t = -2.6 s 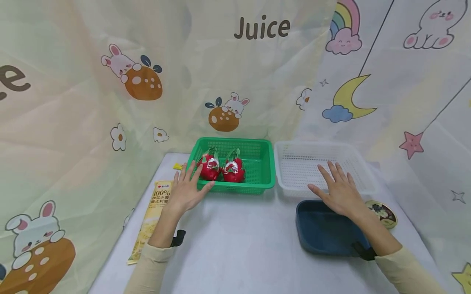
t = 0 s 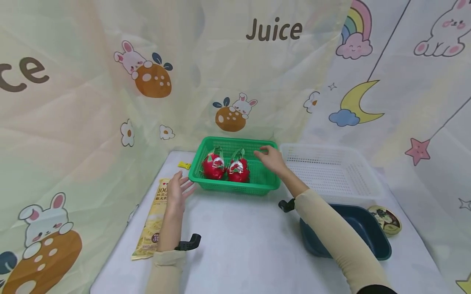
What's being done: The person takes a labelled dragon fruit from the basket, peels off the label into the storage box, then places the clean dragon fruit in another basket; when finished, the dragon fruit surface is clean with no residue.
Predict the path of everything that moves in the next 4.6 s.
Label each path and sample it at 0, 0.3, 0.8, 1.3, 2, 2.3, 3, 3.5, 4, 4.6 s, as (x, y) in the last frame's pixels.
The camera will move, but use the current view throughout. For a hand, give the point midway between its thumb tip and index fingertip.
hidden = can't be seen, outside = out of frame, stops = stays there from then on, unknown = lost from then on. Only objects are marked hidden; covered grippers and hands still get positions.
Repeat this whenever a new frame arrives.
red dragon fruit: (238, 170) (238, 170) (238, 170) (237, 170) (241, 170) (241, 170) (246, 166) (252, 164) (258, 169) (263, 184)
round fruit label sticker: (235, 167) (235, 167) (235, 167) (235, 168) (242, 168) (242, 168) (249, 162) (255, 161) (263, 165) (270, 182)
right hand: (259, 150) (258, 153) (251, 162) (250, 165) (258, 166) (259, 164) (261, 159) (267, 156) (274, 159) (282, 173)

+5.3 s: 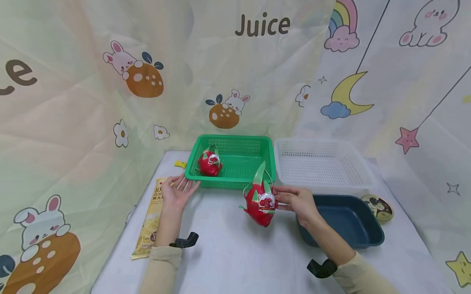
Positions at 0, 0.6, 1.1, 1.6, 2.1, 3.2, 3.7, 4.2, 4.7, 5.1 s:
red dragon fruit: (260, 204) (254, 220) (254, 226) (252, 226) (253, 223) (254, 217) (254, 219) (252, 222) stops
round fruit label sticker: (266, 203) (260, 221) (258, 228) (255, 225) (257, 219) (258, 209) (259, 211) (257, 217) stops
left hand: (181, 176) (182, 176) (182, 177) (183, 177) (188, 178) (240, 189) (240, 189) (241, 192) (243, 198) (242, 199)
right hand: (279, 191) (272, 208) (271, 216) (268, 215) (270, 213) (268, 201) (268, 203) (267, 205) (264, 209) (263, 211)

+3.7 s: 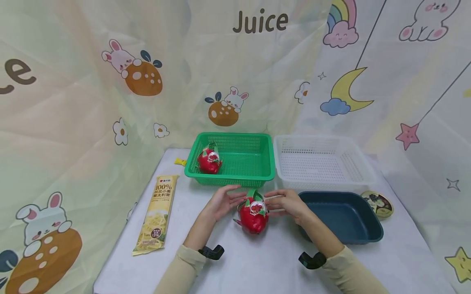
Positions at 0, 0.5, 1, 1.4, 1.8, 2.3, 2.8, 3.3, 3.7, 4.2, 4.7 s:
round fruit label sticker: (258, 208) (256, 214) (255, 217) (255, 218) (255, 217) (251, 216) (252, 204) (255, 202) (262, 199) (274, 196) (294, 199)
left hand: (240, 186) (240, 189) (242, 195) stops
right hand: (267, 200) (266, 202) (263, 206) (262, 208) (261, 209) (258, 210) (259, 199) (264, 194) (272, 190) (285, 187) (303, 189)

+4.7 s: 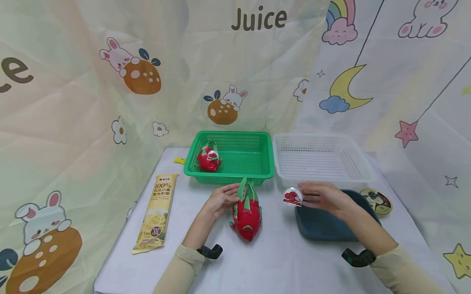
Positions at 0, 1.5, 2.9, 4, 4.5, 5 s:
round fruit label sticker: (293, 197) (308, 214) stops
right hand: (302, 187) (318, 203) (278, 200) (265, 207) (266, 206) (269, 206)

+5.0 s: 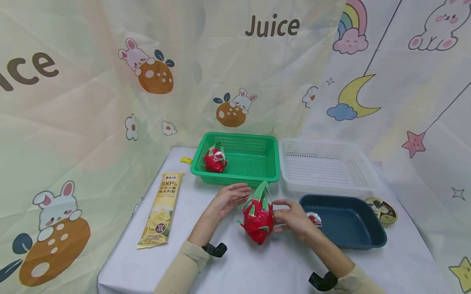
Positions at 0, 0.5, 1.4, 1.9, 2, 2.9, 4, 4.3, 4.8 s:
red dragon fruit: (258, 220) (268, 222) (298, 180) (304, 164) (304, 164) (302, 164) (300, 169) stops
left hand: (248, 189) (250, 188) (266, 187) (278, 186) (280, 185) (283, 181) stops
right hand: (275, 209) (285, 210) (315, 171) (318, 156) (318, 155) (313, 158) (311, 164) (311, 160) (314, 156)

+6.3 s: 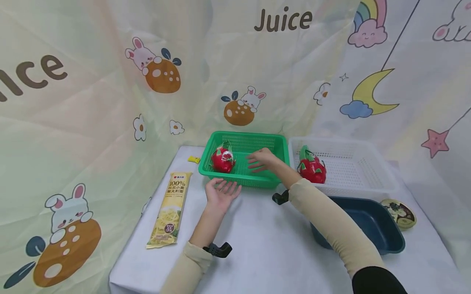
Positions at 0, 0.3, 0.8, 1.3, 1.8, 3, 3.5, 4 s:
red dragon fruit: (223, 160) (223, 160) (223, 160) (223, 160) (226, 161) (240, 149) (251, 152) (259, 163)
left hand: (226, 180) (213, 181) (201, 177) (200, 175) stops
right hand: (249, 158) (242, 158) (235, 157) (233, 159) (236, 159) (255, 146) (270, 150) (279, 164)

